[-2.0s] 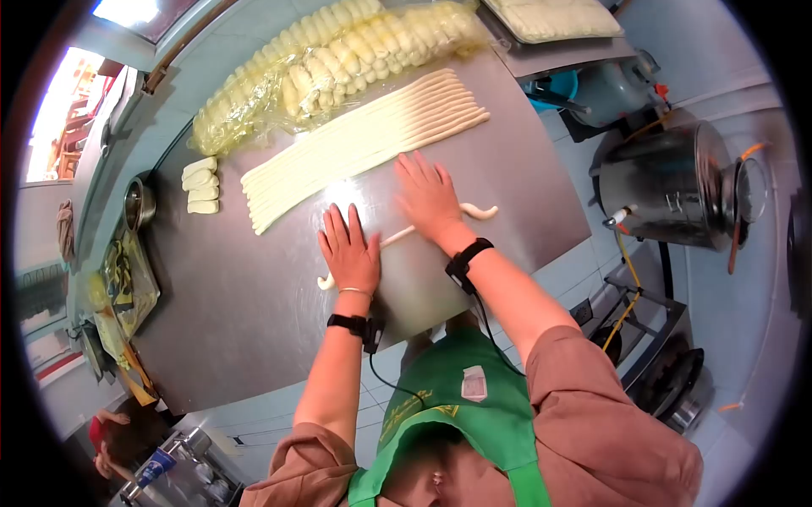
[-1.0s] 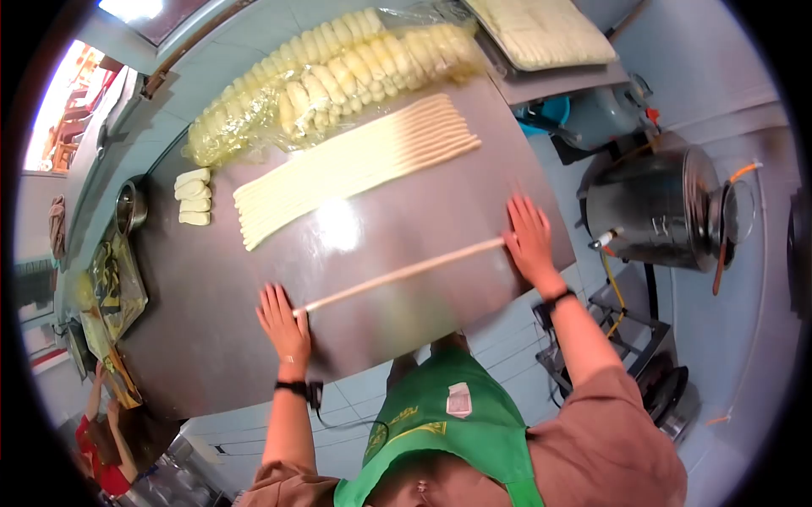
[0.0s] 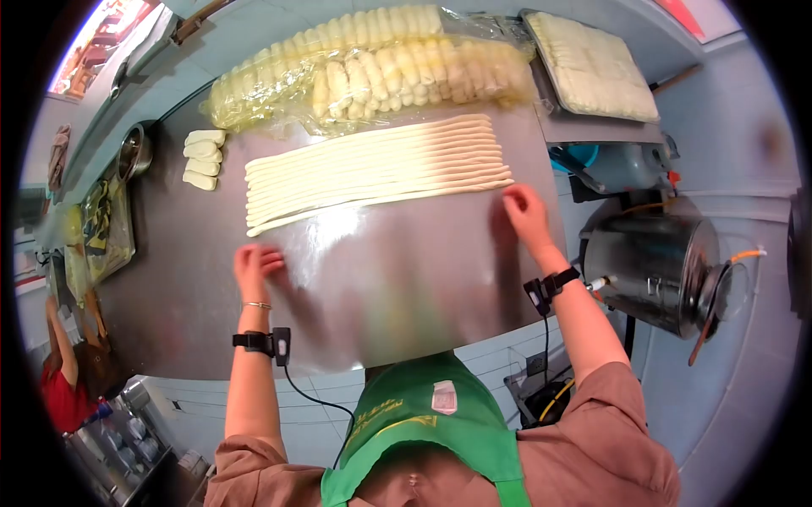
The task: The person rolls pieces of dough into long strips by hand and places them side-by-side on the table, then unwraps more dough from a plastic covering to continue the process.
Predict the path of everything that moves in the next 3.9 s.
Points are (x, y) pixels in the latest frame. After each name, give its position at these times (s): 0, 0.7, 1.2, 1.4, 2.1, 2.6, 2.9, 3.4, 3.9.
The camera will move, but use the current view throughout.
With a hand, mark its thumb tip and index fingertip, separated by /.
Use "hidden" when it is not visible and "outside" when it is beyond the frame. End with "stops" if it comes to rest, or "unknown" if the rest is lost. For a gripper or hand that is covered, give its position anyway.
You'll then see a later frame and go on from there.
pale dough piece: (199, 181) (199, 181) (199, 181) (203, 181) (349, 266) (408, 335) (387, 292) (410, 296) (407, 306)
left hand: (259, 240)/(257, 236) (312, 197)/(321, 200) (198, 193)/(198, 194) (193, 168)/(191, 172) (336, 281)/(334, 265) (345, 325)/(337, 313) (410, 297)/(397, 269) (400, 292)/(392, 259) (347, 307)/(330, 278)
right hand: (508, 193)/(509, 187) (423, 223)/(408, 208) (420, 225)/(405, 205) (420, 225)/(406, 204) (422, 225)/(411, 206) (380, 344)/(376, 315) (363, 286)/(363, 255) (425, 282)/(434, 250) (469, 283)/(484, 254)

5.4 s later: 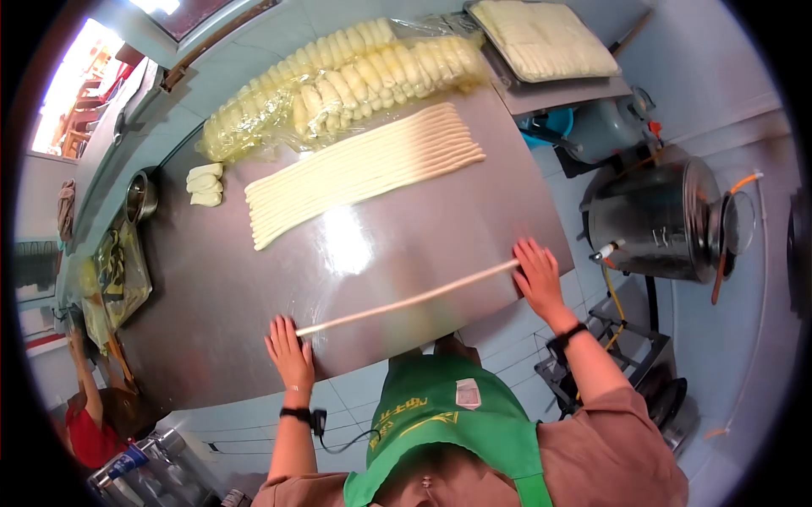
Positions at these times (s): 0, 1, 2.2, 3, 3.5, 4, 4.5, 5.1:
pale dough piece: (411, 300) (368, 202) stops
pale dough piece: (206, 199) (206, 199) (206, 199) (344, 230) (406, 296) (419, 308) (430, 306) (413, 299)
left hand: (303, 335)/(286, 311) (259, 256)/(259, 254) (192, 204)/(189, 208) (314, 236)/(308, 226) (360, 304)/(352, 296) (443, 308)/(438, 281) (408, 329)/(394, 299) (373, 314)/(348, 288)
right hand: (515, 269)/(515, 243) (498, 172)/(495, 167) (406, 221)/(389, 199) (408, 217)/(391, 199) (373, 303)/(365, 274) (409, 312)/(404, 290) (448, 306)/(449, 276) (454, 273)/(456, 245)

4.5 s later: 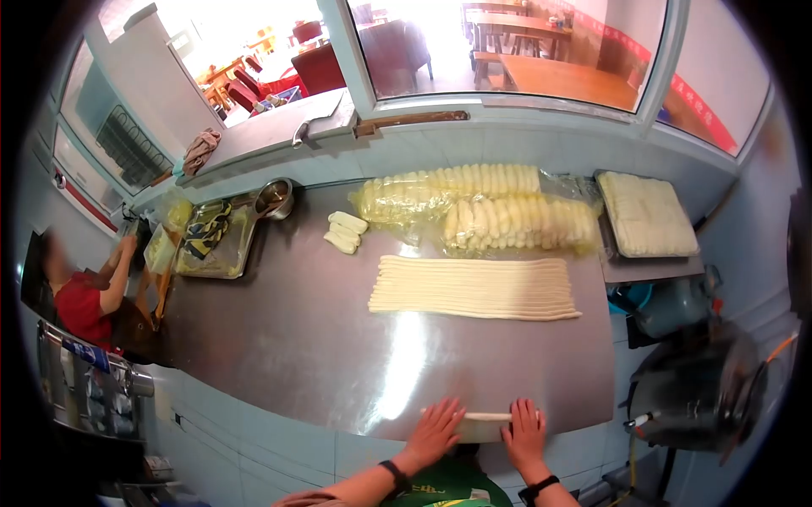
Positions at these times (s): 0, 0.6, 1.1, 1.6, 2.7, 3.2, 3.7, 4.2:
pale dough piece: (485, 416) (475, 405) (477, 406) (487, 393) (495, 377) (492, 375) (480, 402) (473, 322)
left hand: (461, 426)/(464, 398) (442, 402)/(434, 374) (472, 409)/(466, 381) (487, 399)/(489, 369) (415, 367)/(409, 338) (386, 362)/(383, 339) (373, 371)/(374, 368) (361, 313)/(360, 308)
right hand: (502, 420)/(514, 396) (519, 396)/(530, 374) (473, 402)/(481, 377) (497, 386)/(508, 361) (566, 366)/(583, 345) (582, 367)/(595, 349) (586, 389)/(586, 388) (582, 322)/(586, 317)

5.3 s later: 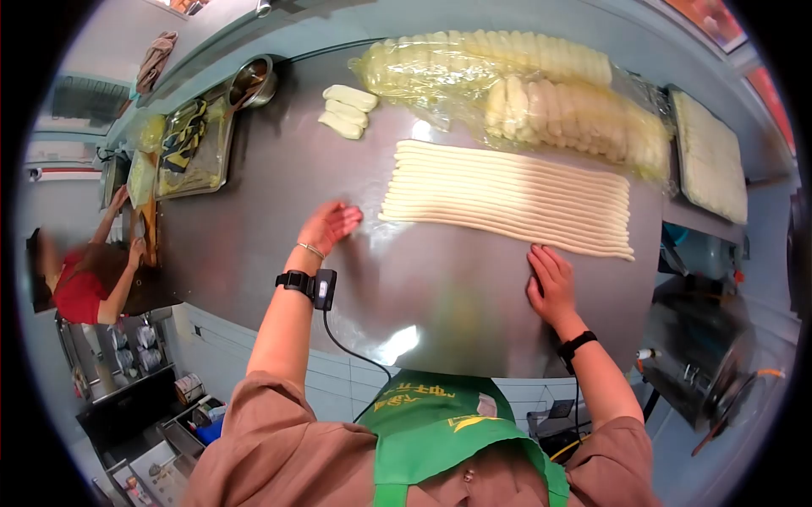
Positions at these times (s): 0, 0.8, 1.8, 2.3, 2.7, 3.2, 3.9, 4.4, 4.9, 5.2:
pale dough piece: (339, 125) (344, 135) (511, 329) (518, 323) (519, 318) (513, 313) (498, 323) (503, 334) (514, 291) (514, 238)
left hand: (339, 196)/(346, 200) (341, 133)/(330, 129) (499, 339)/(498, 319) (532, 314)/(537, 285) (474, 303)/(471, 272) (459, 289)/(452, 256) (439, 327)/(440, 294) (389, 323)/(381, 296) (385, 264)/(387, 257) (382, 220)/(379, 212)
right hand: (535, 275)/(531, 251) (536, 275)/(533, 249) (488, 318)/(502, 290) (523, 305)/(536, 279) (574, 304)/(596, 283) (579, 294)/(595, 276) (552, 338)/(568, 315) (593, 358)/(611, 338) (623, 305)/(623, 305) (628, 259)/(631, 255)

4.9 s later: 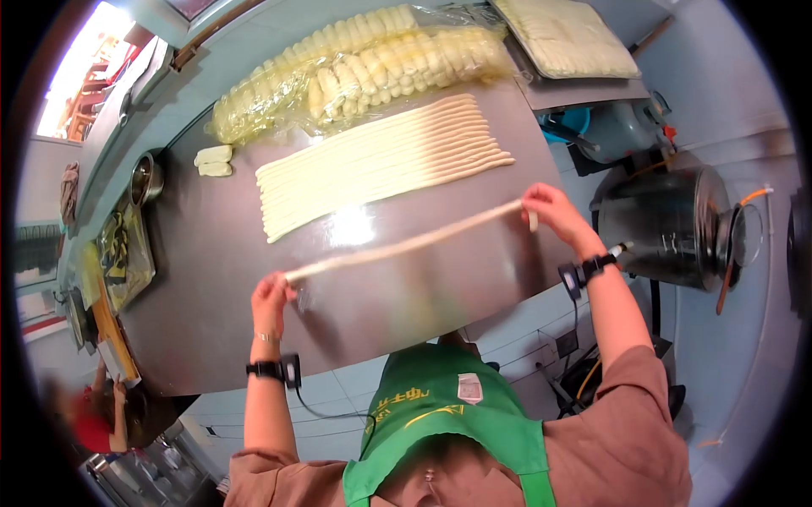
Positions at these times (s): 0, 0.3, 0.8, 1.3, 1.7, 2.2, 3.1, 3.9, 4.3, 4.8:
pale dough piece: (406, 246) (390, 202) stops
pale dough piece: (214, 169) (214, 169) (214, 169) (214, 169) (214, 169) (214, 175) (419, 300) (432, 304) (425, 300) (415, 320)
left hand: (282, 276)/(283, 270) (271, 242)/(267, 237) (291, 229)/(297, 229) (274, 225)/(285, 228) (206, 180)/(204, 183) (217, 176)/(209, 173) (389, 302)/(377, 281) (399, 331)/(384, 301) (361, 318)/(341, 291) (416, 320)/(397, 290)
right hand: (521, 202)/(523, 203) (512, 162)/(515, 157) (466, 184)/(464, 178) (415, 232)/(397, 213) (414, 232)/(395, 211) (416, 232)/(398, 211) (396, 309)/(392, 277) (468, 293)/(473, 262) (488, 268)/(494, 241) (416, 325)/(407, 295)

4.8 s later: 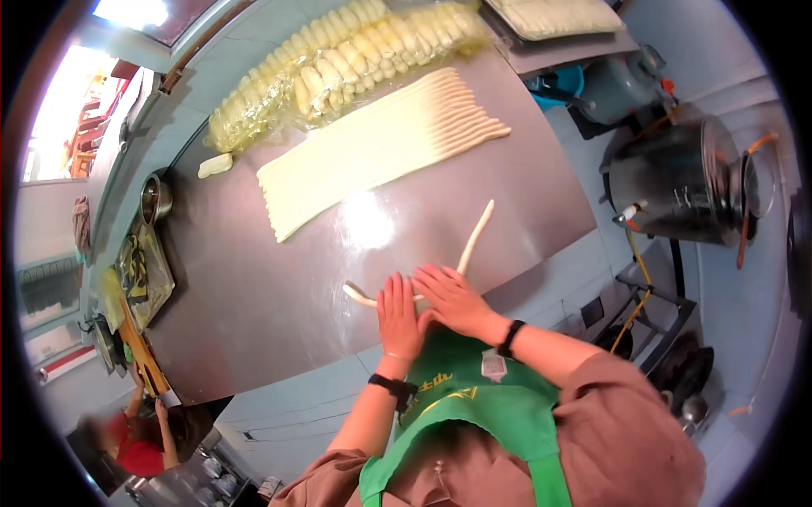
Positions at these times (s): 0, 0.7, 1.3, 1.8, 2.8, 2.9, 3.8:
pale dough piece: (425, 297) (428, 247) (439, 252) (438, 256) (388, 188) (384, 189) (373, 190)
left hand: (426, 296)/(404, 267) (420, 259)/(399, 227) (377, 277)/(354, 247) (335, 306)/(314, 282) (287, 249)/(291, 247) (293, 233)/(302, 232) (238, 242)/(247, 241)
right hand: (427, 301)/(414, 271) (439, 233)/(439, 197) (496, 229)/(500, 194) (540, 223)/(542, 194) (514, 149)/(512, 145) (498, 157)/(492, 153) (435, 201)/(416, 181)

